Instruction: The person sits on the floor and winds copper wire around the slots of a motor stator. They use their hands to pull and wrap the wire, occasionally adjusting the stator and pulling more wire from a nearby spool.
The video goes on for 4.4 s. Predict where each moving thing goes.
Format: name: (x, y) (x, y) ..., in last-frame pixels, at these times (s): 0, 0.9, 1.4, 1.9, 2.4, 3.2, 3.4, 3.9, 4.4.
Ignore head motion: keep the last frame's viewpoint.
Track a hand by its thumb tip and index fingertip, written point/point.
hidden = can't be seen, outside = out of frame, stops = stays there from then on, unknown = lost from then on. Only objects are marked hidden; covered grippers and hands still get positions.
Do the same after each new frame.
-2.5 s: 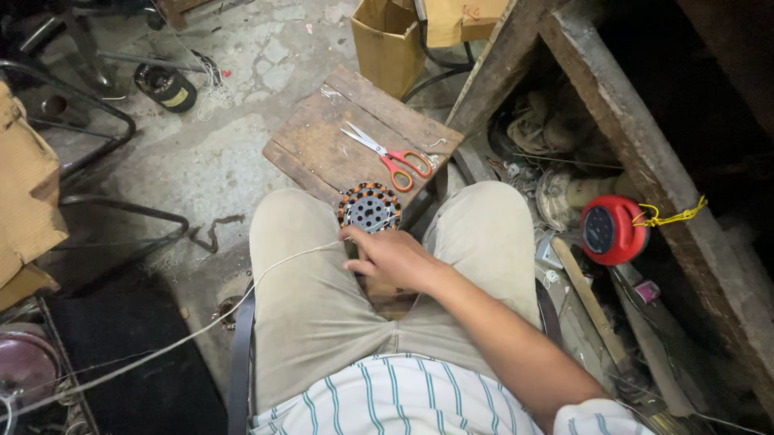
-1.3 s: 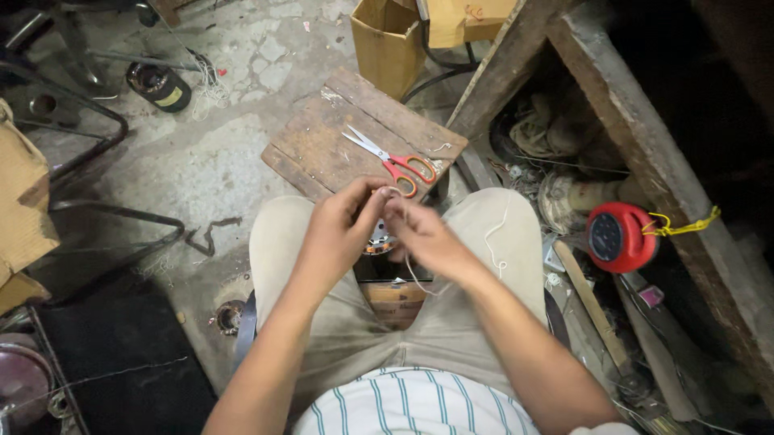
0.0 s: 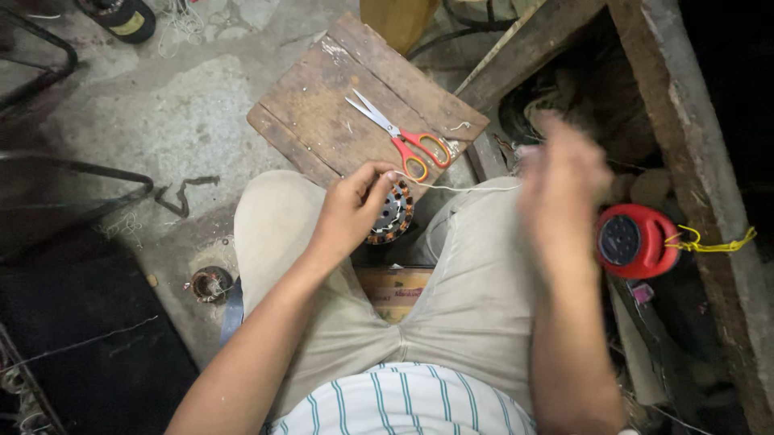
white string: (457, 190) (418, 176) (458, 200) (435, 186) (431, 189) (425, 193) (426, 193) (406, 189) (471, 206)
left hand: (391, 176)/(396, 172) (378, 181)/(385, 180) (388, 196)/(381, 191) (365, 175)/(380, 184) (379, 185)/(389, 190) (396, 198)/(402, 198) (397, 199)/(402, 197) (397, 200)/(393, 201) (400, 201)/(398, 208)
right hand: (524, 159)/(542, 118) (440, 167)/(444, 162) (397, 201)/(394, 194) (417, 183)/(414, 181) (410, 185)/(409, 181) (402, 192)/(404, 177) (404, 190)/(404, 177) (409, 187)/(399, 186) (415, 183)/(403, 185)

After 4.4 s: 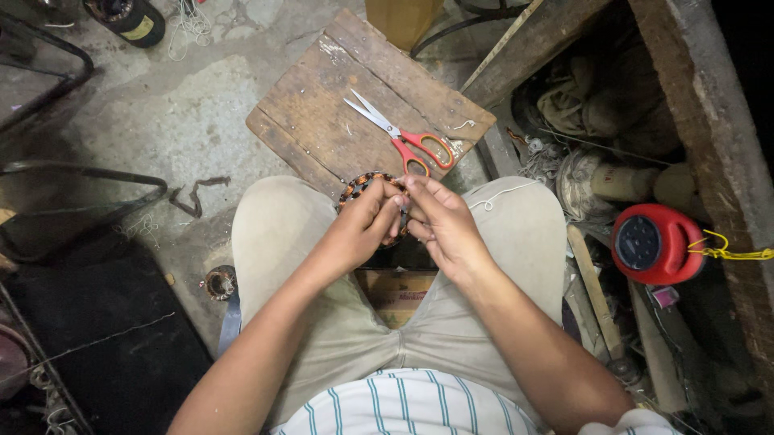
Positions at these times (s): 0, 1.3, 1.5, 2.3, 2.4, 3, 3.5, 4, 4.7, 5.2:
white string: (474, 204) (469, 205) (419, 197) (412, 199) (412, 200) (399, 191) (402, 189) (424, 186) (409, 185) (399, 194)
left hand: (400, 200)/(399, 206) (384, 188)/(389, 189) (382, 186)/(385, 187) (379, 185)/(381, 185) (378, 184)/(381, 185) (374, 185)/(371, 180) (390, 200)/(393, 192) (389, 195)/(388, 185) (384, 189)/(385, 178) (389, 192)/(389, 189)
right hand: (416, 181)/(404, 182) (398, 190)/(395, 179) (399, 194)/(400, 185) (392, 202)/(393, 195) (391, 202)/(392, 195) (403, 194)/(403, 181) (408, 187)/(405, 176) (401, 196)/(400, 183) (404, 192)/(408, 177) (401, 196)/(399, 181)

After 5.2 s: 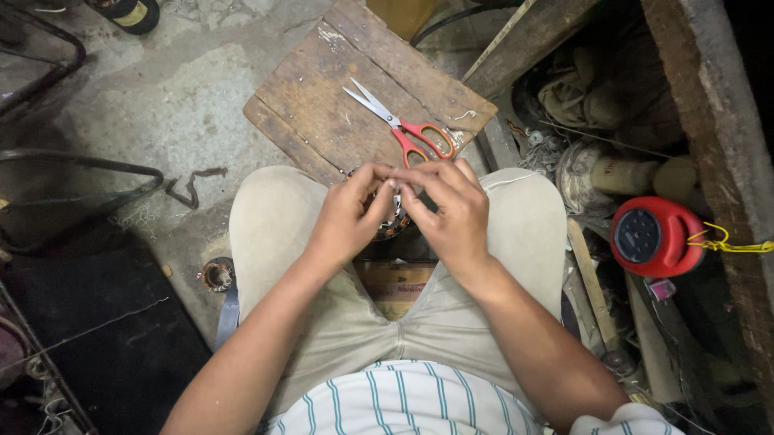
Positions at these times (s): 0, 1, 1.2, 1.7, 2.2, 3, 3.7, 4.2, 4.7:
white string: (402, 188) (422, 177) (400, 183) (422, 178) (425, 180) (426, 185) (423, 186) (415, 179) (411, 170)

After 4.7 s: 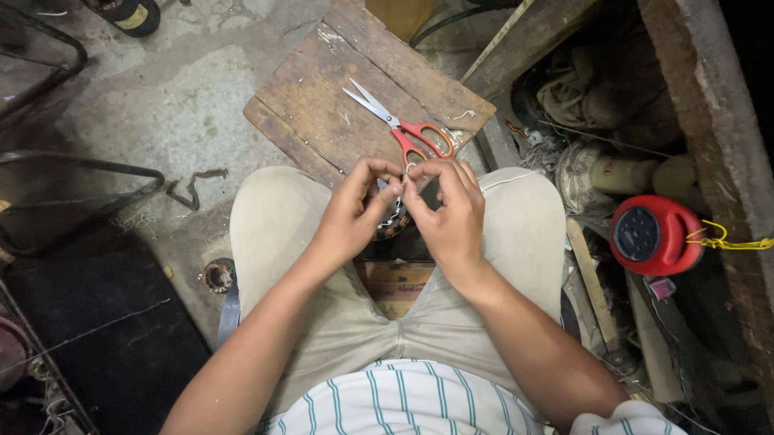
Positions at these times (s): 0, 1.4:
white string: (412, 170) (397, 184)
right hand: (407, 183)/(417, 173) (402, 193)/(405, 189)

